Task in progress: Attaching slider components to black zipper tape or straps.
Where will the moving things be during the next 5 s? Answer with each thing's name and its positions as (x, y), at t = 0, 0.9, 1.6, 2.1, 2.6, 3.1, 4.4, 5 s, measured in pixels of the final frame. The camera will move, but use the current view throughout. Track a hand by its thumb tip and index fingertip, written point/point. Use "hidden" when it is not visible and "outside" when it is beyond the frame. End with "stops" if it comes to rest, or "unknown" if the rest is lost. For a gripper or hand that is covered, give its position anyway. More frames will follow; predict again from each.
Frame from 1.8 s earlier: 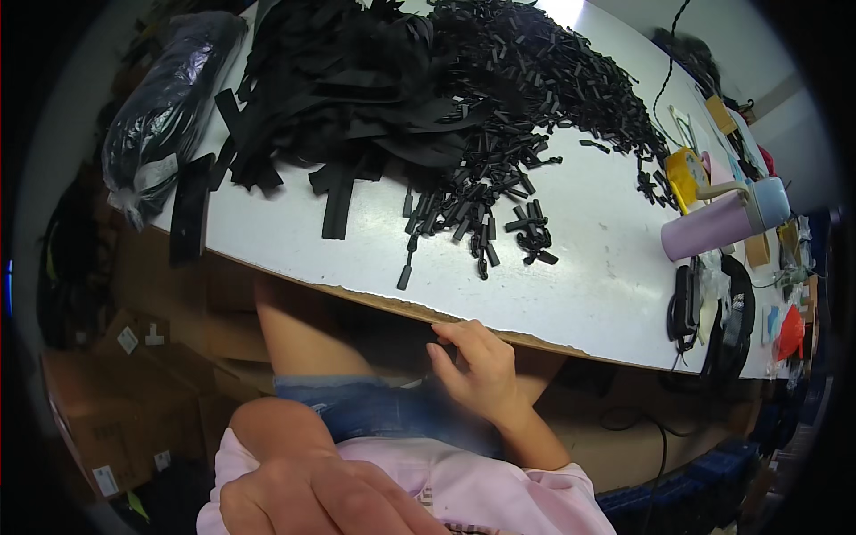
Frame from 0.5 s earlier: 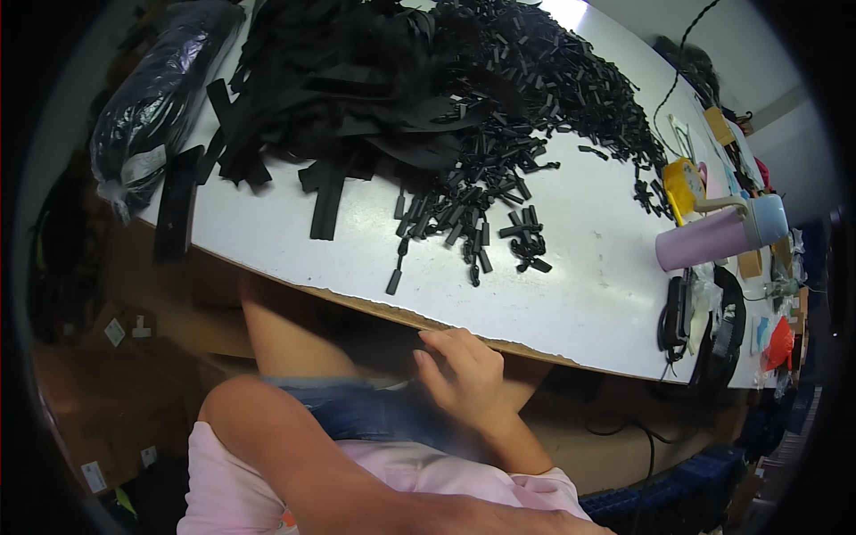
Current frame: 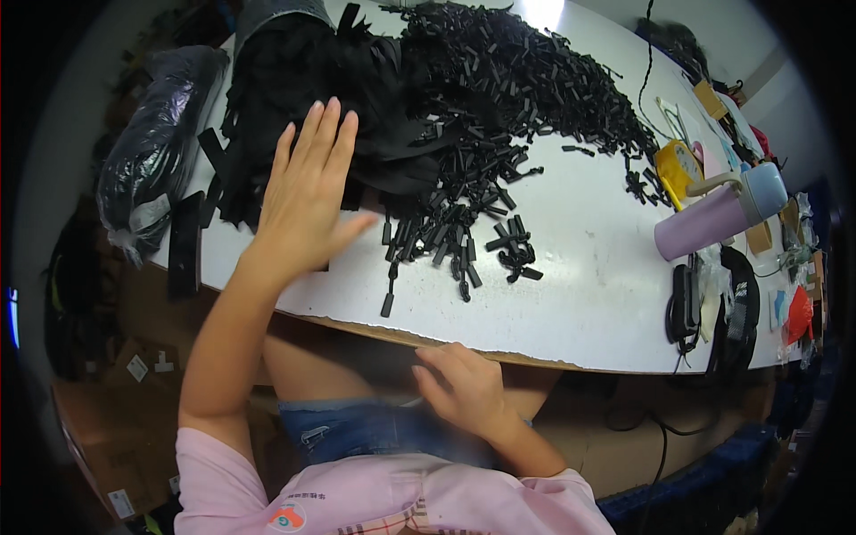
bundle of black zipper tapes: (381, 154) (477, 139) (478, 168) (446, 137) (459, 152) (428, 78) (406, 89) (356, 89)
black zipper tape strip: hidden hidden (513, 192) (614, 151) (500, 148) hidden hidden hidden
left hand: (359, 211)/(354, 113) (489, 159)/(487, 131) (483, 212)/(501, 207) (472, 150)/(477, 158) (506, 155)/(505, 155) (426, 16)/(478, 58) (386, 27)/(393, 33) (294, 26)/(298, 30)
right hand: (423, 369)/(426, 352) (484, 165)/(482, 150) (515, 155)/(507, 138) (645, 152)/(649, 146) (471, 191)/(486, 180) (473, 204)/(478, 160) (463, 149)/(471, 104) (540, 142)/(518, 111)

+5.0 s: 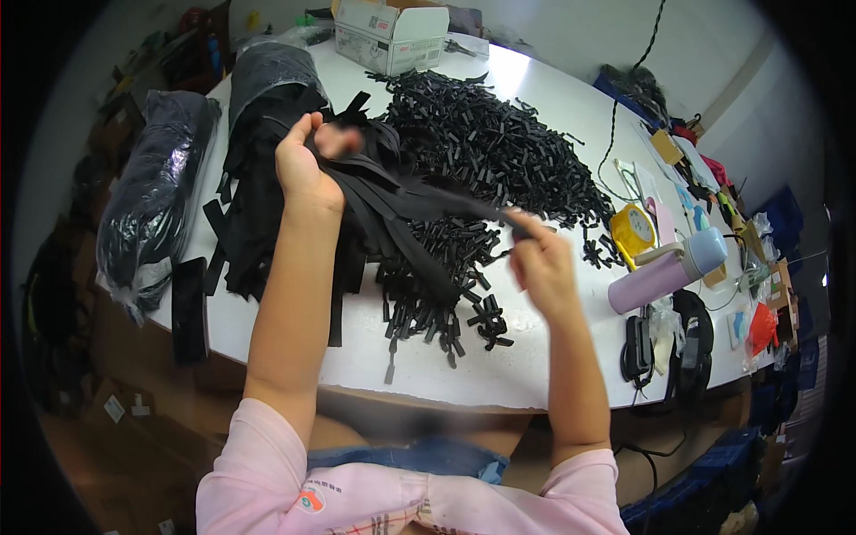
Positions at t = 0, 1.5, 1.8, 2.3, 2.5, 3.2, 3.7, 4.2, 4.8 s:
bundle of black zipper tapes: (361, 181) (400, 170) (368, 182) (426, 179) (399, 152) (196, 161) (206, 158) (148, 186) (350, 143)
left hand: (312, 115)/(316, 121) (373, 101)/(397, 113) (348, 108)/(365, 103) (434, 229)/(412, 180) (385, 165)/(380, 136) (186, 114)/(195, 103) (190, 108)/(198, 95) (127, 144)/(131, 129) (377, 150)/(388, 136)
right hand: (517, 243)/(501, 216) (438, 201)/(436, 165) (407, 251)/(413, 227) (454, 210)/(452, 213) (422, 155)/(417, 171) (354, 243)/(317, 212) (451, 254)/(407, 214) (342, 255)/(311, 215) (376, 152)/(364, 172)

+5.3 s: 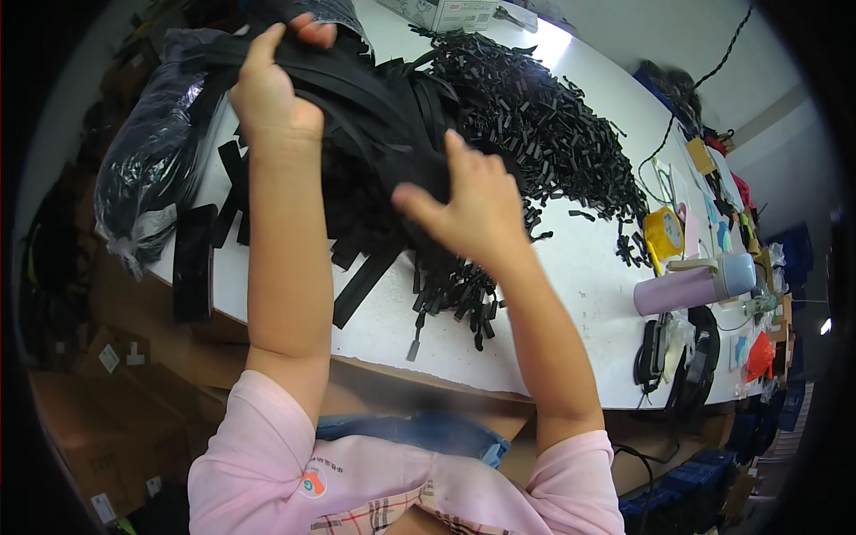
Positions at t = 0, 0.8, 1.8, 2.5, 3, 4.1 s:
bundle of black zipper tapes: (334, 87) (477, 125) (402, 64) (437, 94) (429, 103) (426, 103)
black zipper tape strip: hidden (525, 130) (542, 142) (537, 87) (547, 86) (528, 90)
left hand: (281, 25)/(301, 20) (482, 156)/(477, 126) (461, 46)/(453, 46) (498, 100)/(487, 63) (472, 87)/(477, 99) (451, 49)/(459, 67)
right hand: (417, 188)/(460, 133) (505, 152)/(504, 124) (560, 137)/(555, 123) (562, 108)/(557, 78) (600, 95)/(587, 90) (614, 125)/(596, 110)

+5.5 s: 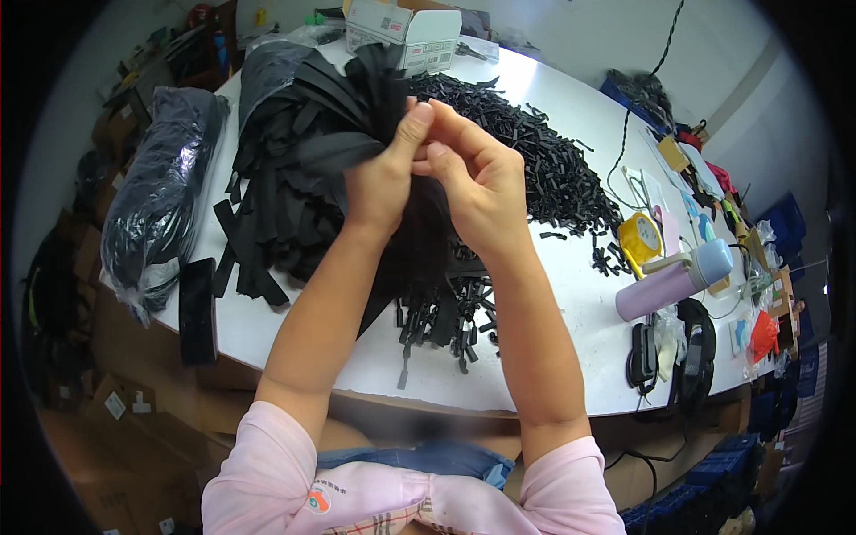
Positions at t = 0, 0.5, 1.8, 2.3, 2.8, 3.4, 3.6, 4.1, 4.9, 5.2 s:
bundle of black zipper tapes: (391, 134) (398, 138) (348, 392) (382, 386) (404, 404) (409, 402) (413, 400) (389, 384) (512, 407) (477, 422)
black zipper tape strip: hidden hidden (503, 416) (420, 425) hidden hidden hidden hidden hidden hidden
left hand: (420, 109)/(417, 109) (427, 123)/(418, 108) (336, 357)/(342, 339) (407, 390)/(417, 361) (445, 437)/(444, 410) (449, 447)/(450, 397) (449, 444)/(452, 399) (438, 397)/(441, 386) (421, 423)/(422, 397) (444, 486)/(456, 411)
right hand: (435, 149)/(436, 111) (410, 210)/(435, 125) (536, 447)/(507, 427) (442, 446)/(415, 427) (453, 427)/(455, 413) (445, 414)/(453, 387) (448, 419)/(456, 403) (417, 499)/(408, 466) (490, 408)/(476, 395) (430, 436)/(419, 430)

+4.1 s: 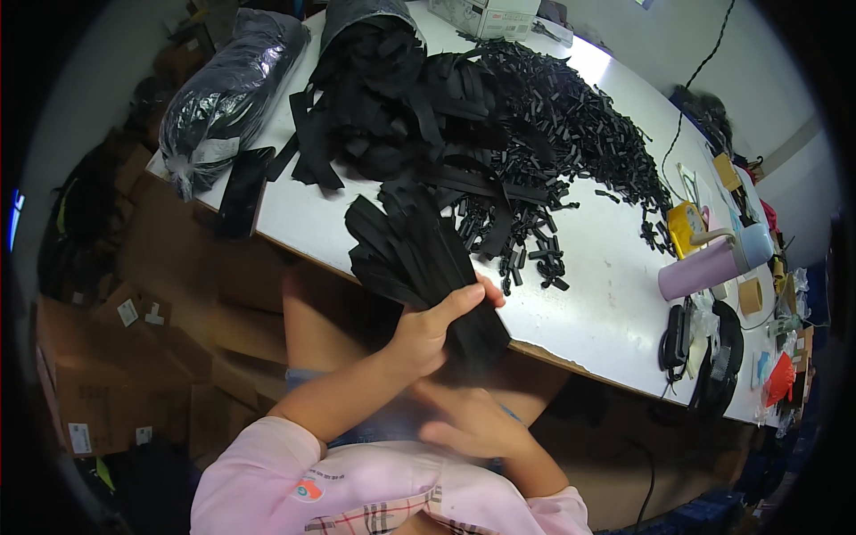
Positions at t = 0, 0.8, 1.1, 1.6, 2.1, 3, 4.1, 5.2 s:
bundle of black zipper tapes: (431, 274) (553, 328) (510, 348) (489, 361) (436, 338) (423, 324) (426, 316) (436, 315)
small cluster of black zipper sliders: (548, 262) (548, 262) (548, 262) (548, 262) (548, 262) (532, 254) (530, 270) (530, 270)
left hand: (479, 298)/(484, 289) (451, 337)/(461, 301) (460, 415)/(490, 335) (458, 400)/(468, 384) (451, 382)/(461, 371) (447, 338)/(455, 335) (452, 330)/(458, 315) (461, 349)/(470, 329)
right hand: (426, 425)/(424, 388) (532, 321)/(518, 307) (459, 349)/(447, 342) (463, 363)/(465, 342) (477, 307)/(484, 266) (517, 272)/(534, 233) (478, 348)/(483, 344) (473, 327)/(476, 312)

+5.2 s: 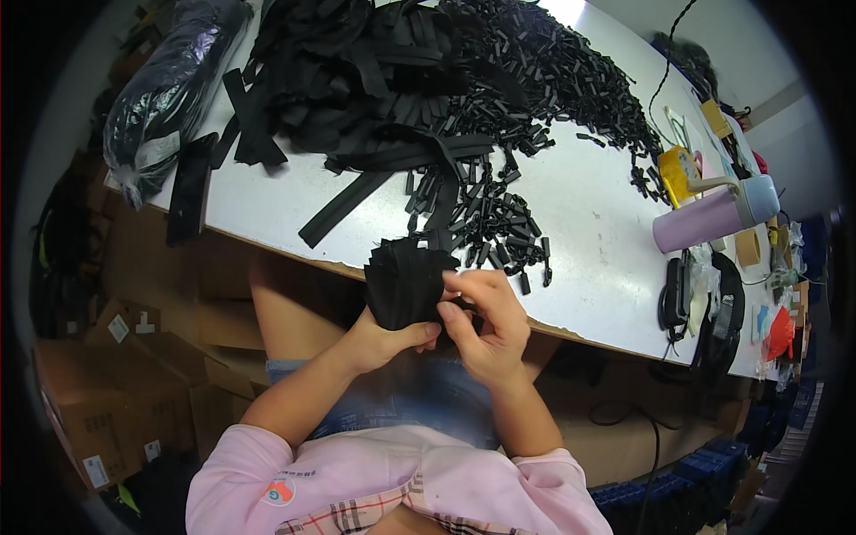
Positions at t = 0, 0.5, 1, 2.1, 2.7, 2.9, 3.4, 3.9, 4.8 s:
bundle of black zipper tapes: (404, 294) (399, 314) (395, 317) (390, 300) (396, 302) (403, 301) (404, 304) (400, 318) (394, 310)
black zipper slider: hidden hidden (479, 280) (485, 279) (482, 295) (457, 312) (452, 314) (451, 305) (450, 331)
left hand: (437, 330)/(447, 305) (433, 324)/(433, 317) (431, 348)/(426, 343) (430, 323)/(430, 306) (435, 323)/(435, 309) (442, 326)/(445, 310) (440, 327)/(444, 307) (445, 320)/(454, 308) (437, 334)/(446, 315)
right hand: (447, 306)/(448, 288) (471, 309)/(476, 288) (439, 343)/(441, 341) (478, 309)/(481, 301) (489, 300)/(487, 295) (464, 318)/(463, 307) (459, 322)/(463, 310) (457, 316)/(463, 302) (456, 331)/(459, 331)

